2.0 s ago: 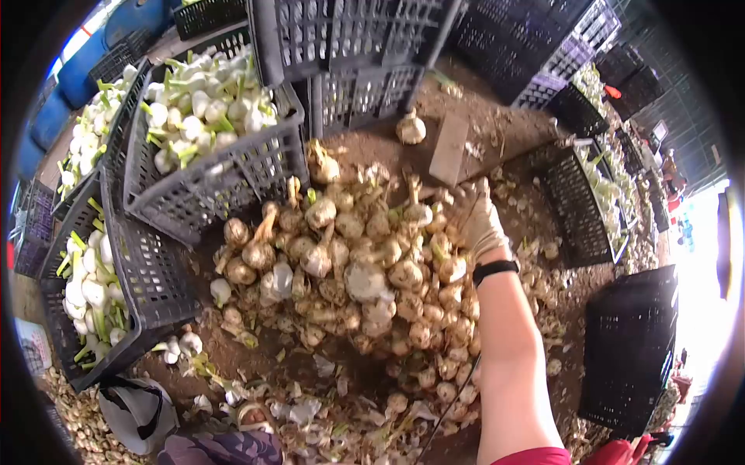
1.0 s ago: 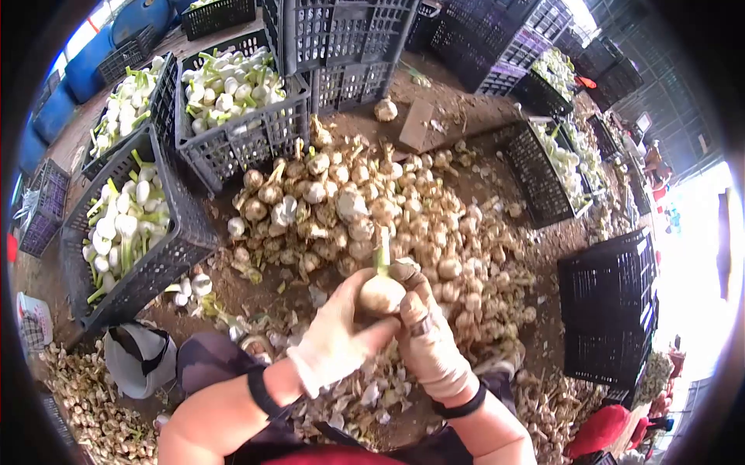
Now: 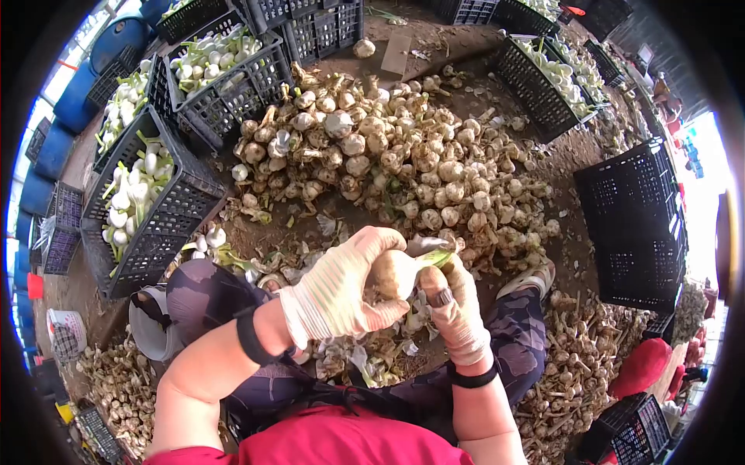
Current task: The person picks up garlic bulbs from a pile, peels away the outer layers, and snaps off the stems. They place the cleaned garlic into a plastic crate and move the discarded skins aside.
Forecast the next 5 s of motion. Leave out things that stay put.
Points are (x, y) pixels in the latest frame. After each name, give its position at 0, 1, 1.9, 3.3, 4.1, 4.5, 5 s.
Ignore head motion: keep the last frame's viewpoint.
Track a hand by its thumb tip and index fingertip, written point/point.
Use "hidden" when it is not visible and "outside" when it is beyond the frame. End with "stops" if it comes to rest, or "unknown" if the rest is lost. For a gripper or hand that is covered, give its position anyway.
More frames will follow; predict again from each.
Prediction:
garlic bulb: (395, 274) (394, 285) (328, 210) (381, 265) (346, 247) (359, 268) (156, 155)
left hand: (400, 307)/(405, 248) (391, 285)/(405, 271) (289, 196)/(305, 195) (371, 269)/(360, 259) (328, 222)/(323, 225) (354, 243)/(343, 246) (145, 182)/(155, 171)
right hand: (431, 270)/(413, 263) (428, 268)/(418, 257) (376, 292)/(382, 253) (408, 278)/(394, 302) (391, 323)/(400, 338) (385, 285)/(385, 275) (380, 305)/(394, 303)

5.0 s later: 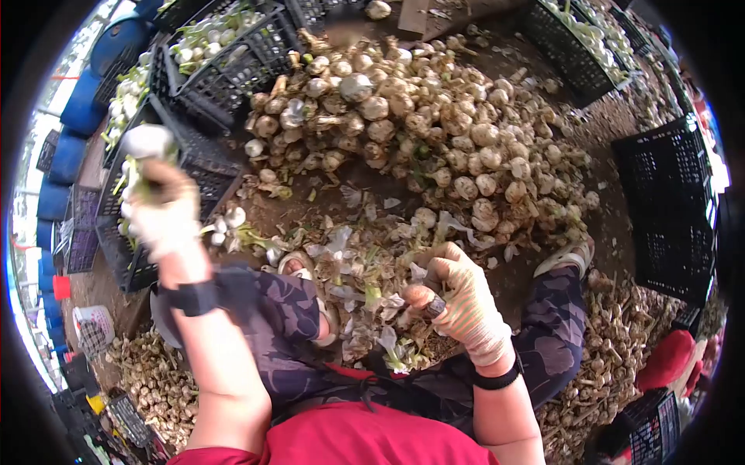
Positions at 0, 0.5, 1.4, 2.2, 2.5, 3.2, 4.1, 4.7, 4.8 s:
garlic bulb: hidden hidden (462, 285) (451, 272) (433, 267) (440, 255) (436, 260) (452, 266) (447, 261)
left hand: (139, 174)/(149, 160) (473, 197)/(460, 164) (458, 316)/(485, 260) (456, 289)/(466, 228) (435, 232)/(465, 239) (448, 247)/(450, 221) (450, 295)/(445, 229) (469, 285)/(467, 215) (466, 284)/(464, 212)
right hand: (407, 293)/(424, 290) (464, 275)/(461, 273) (513, 285)/(468, 277) (485, 262)/(469, 249) (467, 274)/(463, 266) (469, 266)/(464, 247) (484, 255)/(485, 221) (479, 258)/(462, 251) (477, 256)/(458, 249)

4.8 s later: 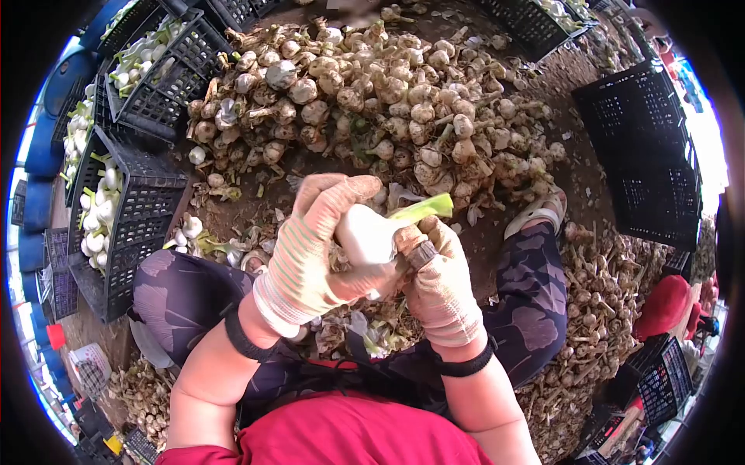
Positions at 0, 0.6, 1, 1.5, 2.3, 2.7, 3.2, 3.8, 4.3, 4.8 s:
garlic bulb: (367, 236) (360, 227) (356, 234) (360, 232) (257, 189) hidden hidden hidden hidden hidden
left hand: (390, 259)/(373, 177) (368, 244)/(361, 189) (310, 239)/(368, 180) (375, 262)/(386, 202) (222, 171)/(257, 152) (124, 119)/(137, 105) (376, 170)/(380, 155) (385, 175)/(387, 147) (430, 194)/(426, 176) (454, 263)/(473, 245)
right hand: (405, 224)/(385, 220) (415, 218)/(396, 198) (449, 198)/(455, 167) (402, 227)/(389, 226) (414, 228)/(407, 215) (357, 293)/(352, 268) (402, 259)/(381, 244) (547, 230)/(503, 274) (542, 236)/(482, 238) (503, 260)/(432, 183)

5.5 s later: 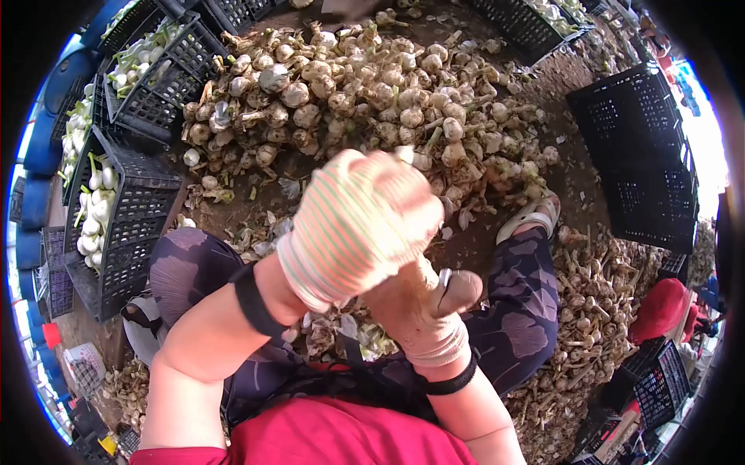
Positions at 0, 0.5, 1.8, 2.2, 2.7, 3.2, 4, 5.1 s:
garlic bulb: hidden (387, 245) (378, 219) (372, 229) (379, 259) (319, 174) hidden hidden
left hand: (423, 240)/(433, 217) (426, 285)/(429, 188) (390, 230)/(381, 193) (368, 232)/(382, 216) (383, 225)/(380, 215) (293, 153)/(303, 157) (298, 88)/(300, 89) (357, 288)/(387, 258)
right hand: (485, 271)/(383, 202) (426, 223)/(384, 241) (410, 228)/(405, 220) (395, 233)/(398, 216) (371, 240)/(376, 230) (349, 248)/(374, 195) (438, 206)/(431, 195) (420, 248)/(369, 247)

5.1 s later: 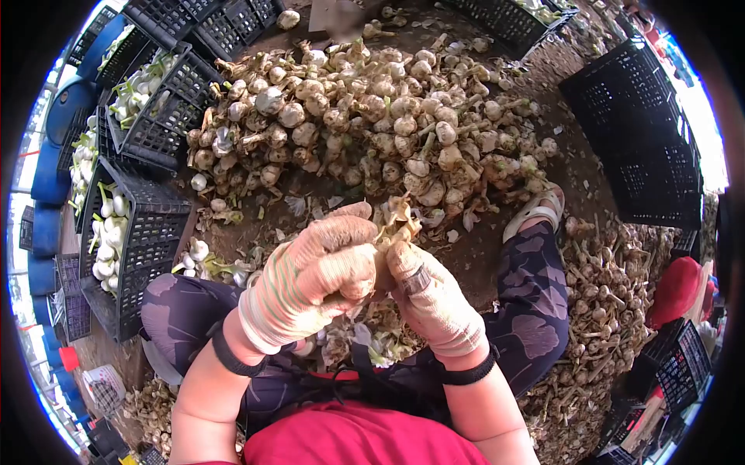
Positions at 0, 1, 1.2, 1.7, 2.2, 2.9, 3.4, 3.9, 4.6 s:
garlic bulb: (364, 270) (344, 239) (330, 240) (336, 258) (290, 200) hidden hidden hidden hidden
garlic bulb: hidden hidden hidden hidden hidden hidden hidden (375, 259) (362, 238)
left hand: (356, 293)/(373, 262) (363, 268)/(329, 205) (338, 243)/(328, 198) (351, 254)/(346, 228) (249, 186)/(268, 186) (377, 179)/(362, 170) (382, 256)/(387, 243) (384, 287)/(402, 222) (390, 286)/(371, 199)
right hand: (408, 250)/(363, 253) (368, 237)/(359, 219) (371, 239)/(362, 226) (386, 242)/(378, 237) (403, 247)/(395, 219) (387, 296)/(378, 281) (369, 273)/(390, 254) (404, 252)/(382, 242) (394, 247)/(385, 217)

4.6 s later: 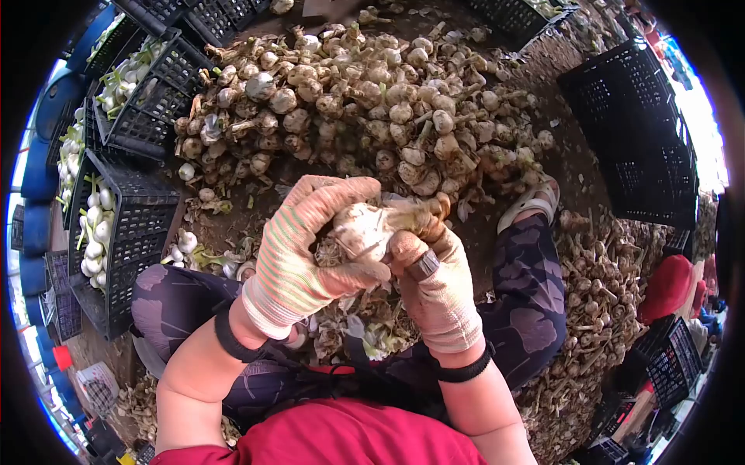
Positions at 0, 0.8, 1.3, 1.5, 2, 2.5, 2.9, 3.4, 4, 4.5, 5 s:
garlic bulb: (362, 232) (358, 224) (357, 214) (354, 248) (356, 234) (351, 228) (264, 166) (240, 153) hidden hidden hidden
garlic bulb: hidden hidden hidden hidden hidden hidden hidden hidden hidden (354, 215) (353, 239)
left hand: (392, 283)/(372, 191) (365, 223)/(368, 177) (379, 255)/(380, 180) (348, 277)/(375, 191) (372, 252)/(372, 186) (323, 234)/(346, 205) (243, 164)/(255, 126) (200, 135)/(229, 125) (360, 184)/(366, 171) (385, 258)/(389, 189) (370, 263)/(369, 199)
right hand: (396, 242)/(386, 209) (423, 247)/(392, 198) (437, 241)/(404, 200) (462, 225)/(442, 189) (389, 228)/(378, 216) (428, 197)/(416, 193) (356, 282)/(350, 255) (329, 274)/(328, 270) (394, 254)/(379, 220) (366, 242)/(356, 243) (385, 223)/(372, 216)

